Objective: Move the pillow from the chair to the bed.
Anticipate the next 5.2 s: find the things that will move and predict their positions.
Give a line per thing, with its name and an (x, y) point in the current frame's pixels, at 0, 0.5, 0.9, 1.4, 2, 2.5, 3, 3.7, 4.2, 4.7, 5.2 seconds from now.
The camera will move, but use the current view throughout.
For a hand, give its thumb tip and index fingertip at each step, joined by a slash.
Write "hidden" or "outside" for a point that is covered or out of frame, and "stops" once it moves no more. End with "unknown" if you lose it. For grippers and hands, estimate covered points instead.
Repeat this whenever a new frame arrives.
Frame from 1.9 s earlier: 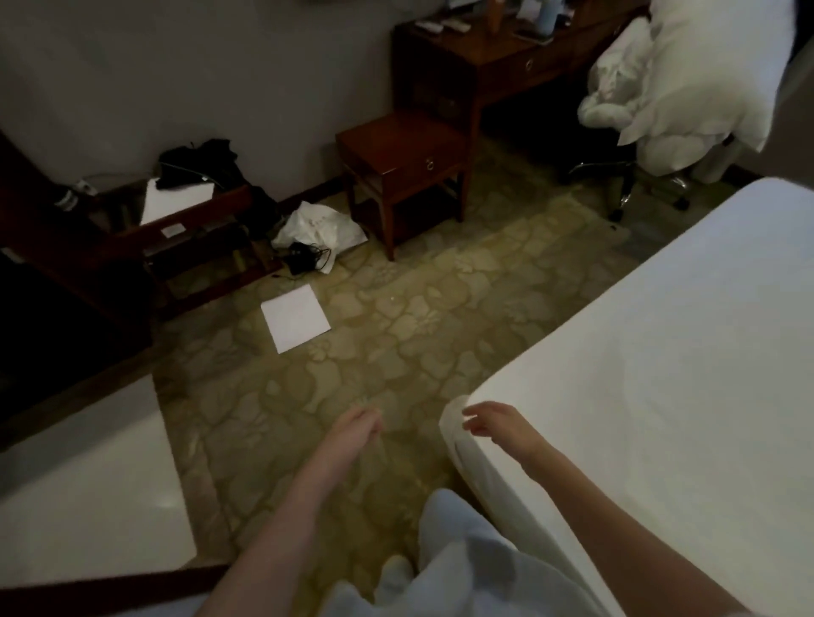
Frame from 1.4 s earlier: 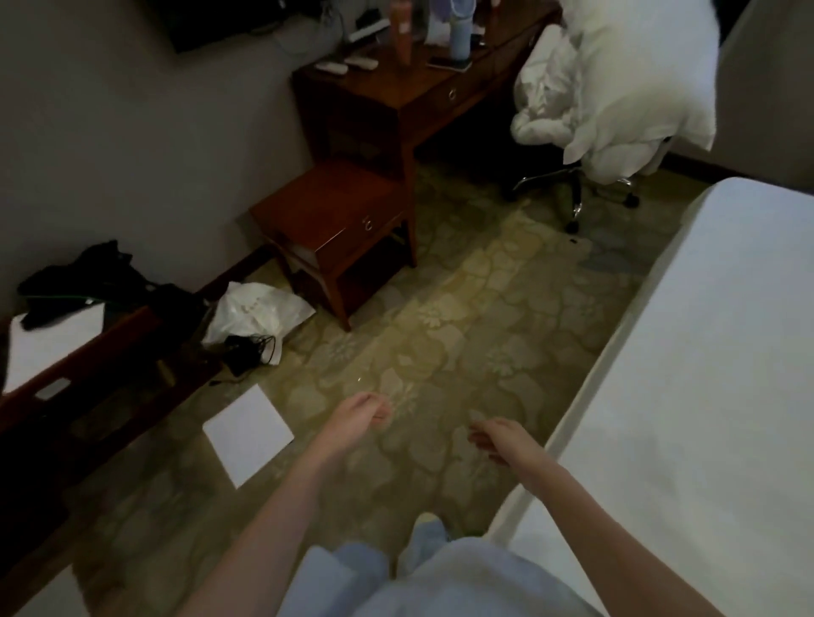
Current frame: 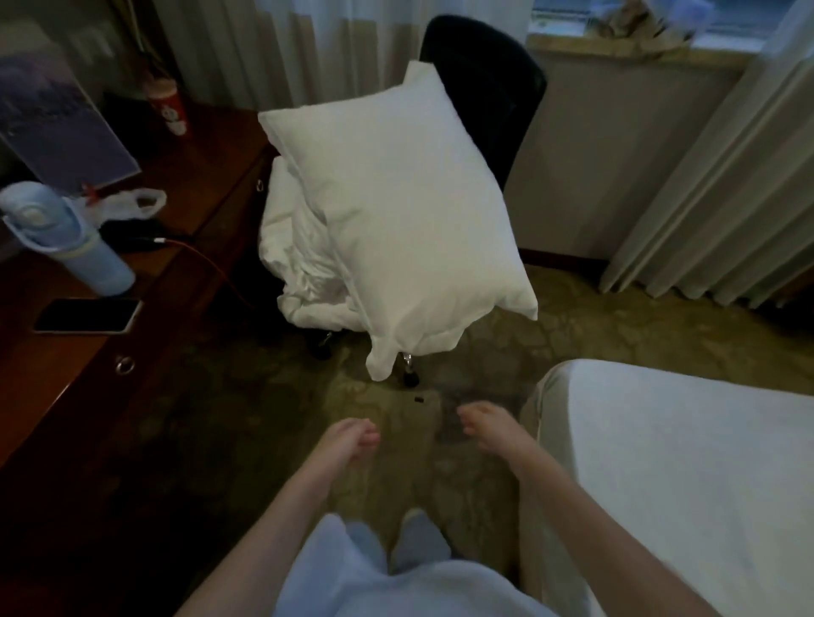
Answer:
white pillow: (401, 210) (401, 210) (398, 220) (401, 231) (407, 261) (476, 373) outside hidden hidden hidden hidden
left hand: (370, 420)/(380, 426) (389, 282)/(397, 288) (362, 183)/(343, 192) (362, 188)/(311, 203) (354, 211)/(322, 221) (410, 308)/(408, 299) outside unknown
right hand: (462, 405)/(456, 409) (458, 250)/(453, 257) (469, 180)/(476, 178) (453, 164)/(478, 161) (479, 222)/(479, 242) (540, 428)/(526, 434) outside unknown

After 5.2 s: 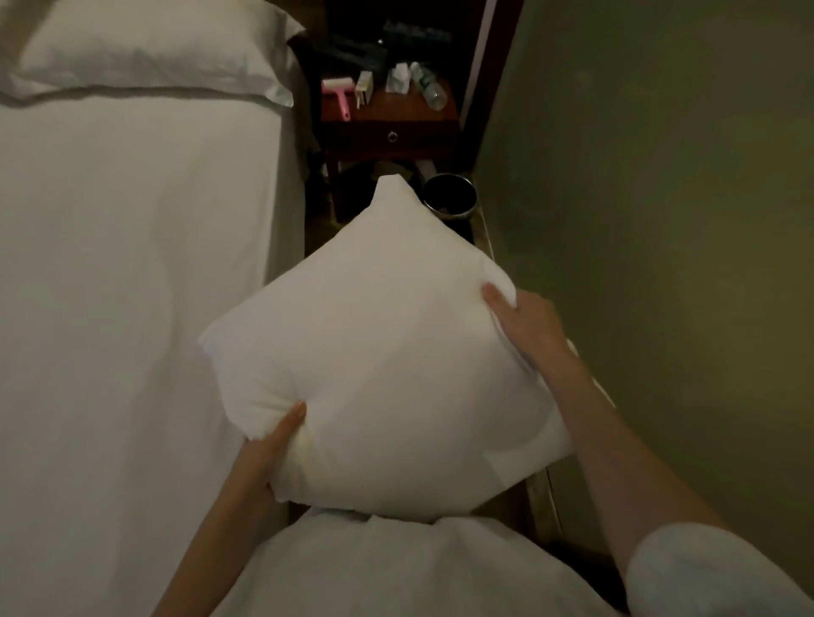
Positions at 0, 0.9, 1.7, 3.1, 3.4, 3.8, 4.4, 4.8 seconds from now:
white pillow: (394, 369) (298, 46) outside outside outside outside outside outside
left hand: (304, 404)/(291, 400) (253, 50)/(239, 103) outside outside outside outside/(97, 12) outside outside/(29, 6)
right hand: (488, 283)/(499, 300) outside/(355, 25) outside outside outside outside outside outside

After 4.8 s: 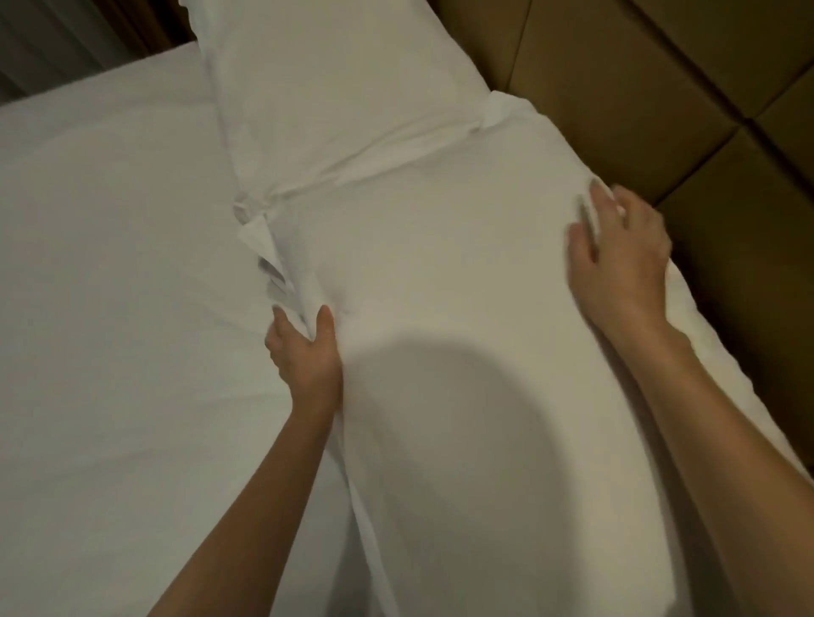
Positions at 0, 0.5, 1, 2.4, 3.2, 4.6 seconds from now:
white pillow: (490, 363) (513, 446) (520, 532) (530, 509) (538, 403) (476, 307)
left hand: (324, 304)/(275, 304) (479, 533)/(460, 454) outside/(493, 616) outside/(641, 569) (544, 383)/(518, 302) (467, 229)/(455, 197)
right hand: (578, 225)/(597, 188) (584, 462)/(602, 398) outside outside (677, 315)/(672, 326) (492, 136)/(496, 124)

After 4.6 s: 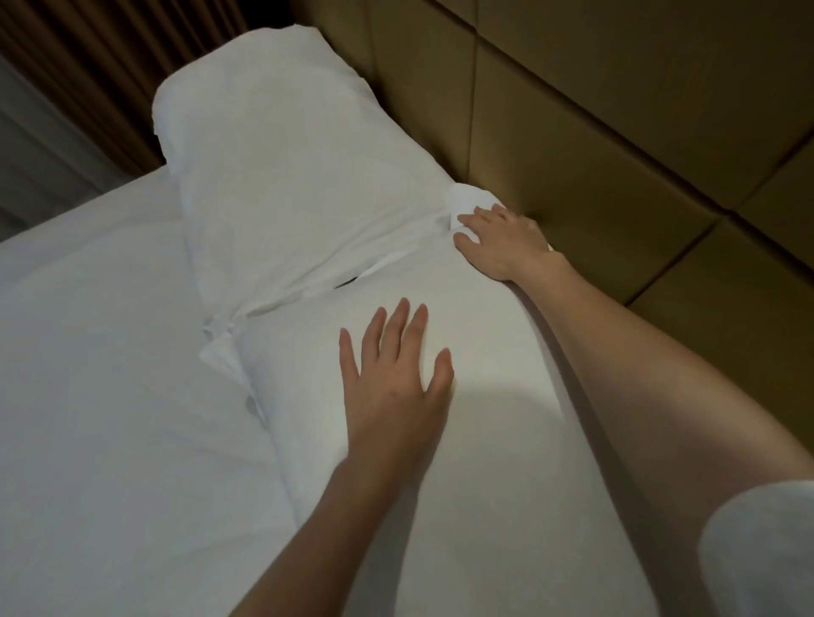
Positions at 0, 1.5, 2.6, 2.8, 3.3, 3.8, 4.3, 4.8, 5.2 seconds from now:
white pillow: (464, 433) (530, 463) stops
left hand: (438, 353)/(422, 311) (434, 398)/(414, 359) (317, 289)/(309, 303) (297, 295)/(289, 321) (243, 316)/(223, 322) (410, 450)/(386, 401) outside outside outside
right hand: (456, 232)/(459, 215) (446, 303)/(442, 271) (390, 260)/(409, 258) (388, 257)/(421, 259) (405, 239)/(423, 258) (406, 376)/(417, 317) outside outside outside

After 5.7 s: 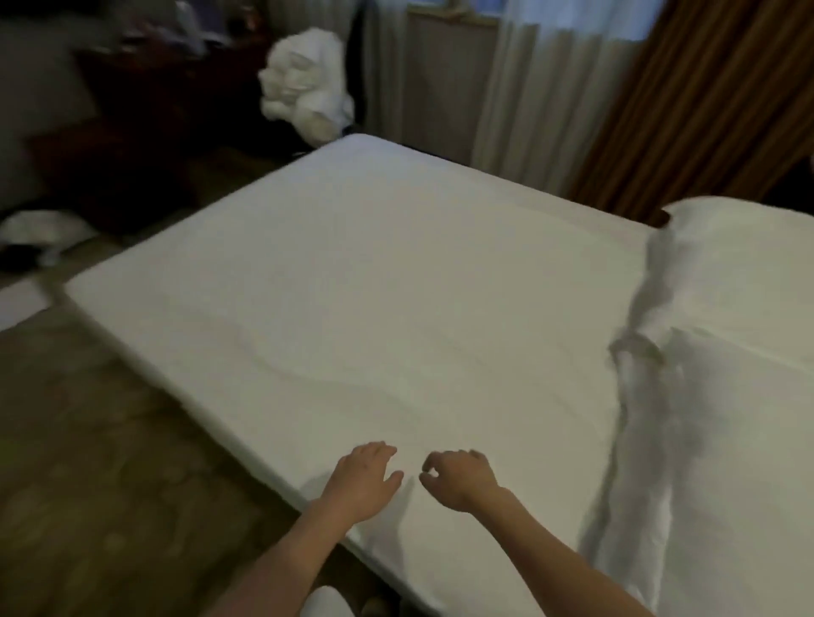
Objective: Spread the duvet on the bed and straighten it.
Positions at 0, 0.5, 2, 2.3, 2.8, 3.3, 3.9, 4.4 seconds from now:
left hand: (402, 464)/(396, 438) (224, 547)/(230, 543) outside outside outside (22, 148)/(23, 146) (170, 84)/(172, 87) (232, 64)/(235, 69)
right hand: (422, 464)/(426, 464) (286, 505)/(291, 511) outside outside (4, 203)/(8, 212) (59, 110)/(61, 119) (185, 109)/(186, 114) (259, 69)/(256, 73)

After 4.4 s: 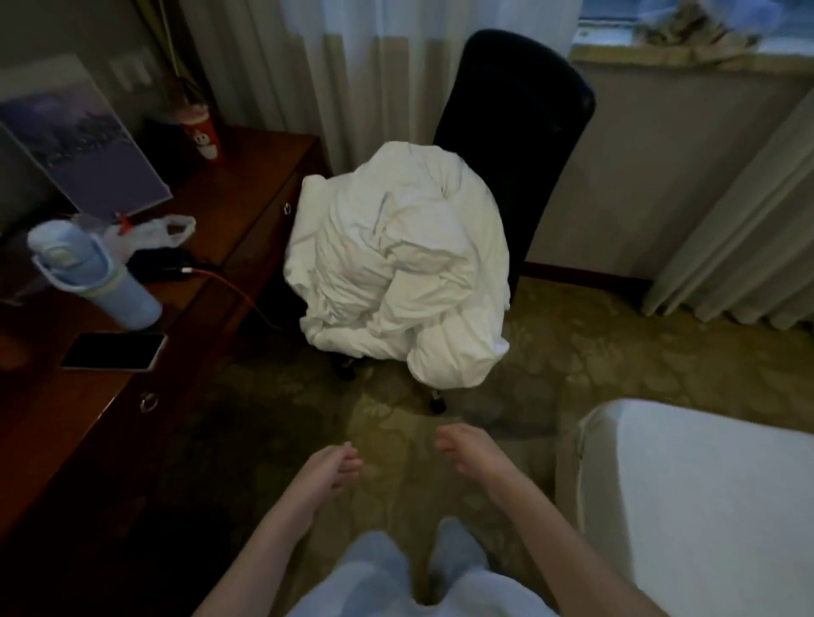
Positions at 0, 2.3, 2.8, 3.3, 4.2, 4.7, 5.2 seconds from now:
white duvet: (401, 265) hidden hidden outside outside outside outside

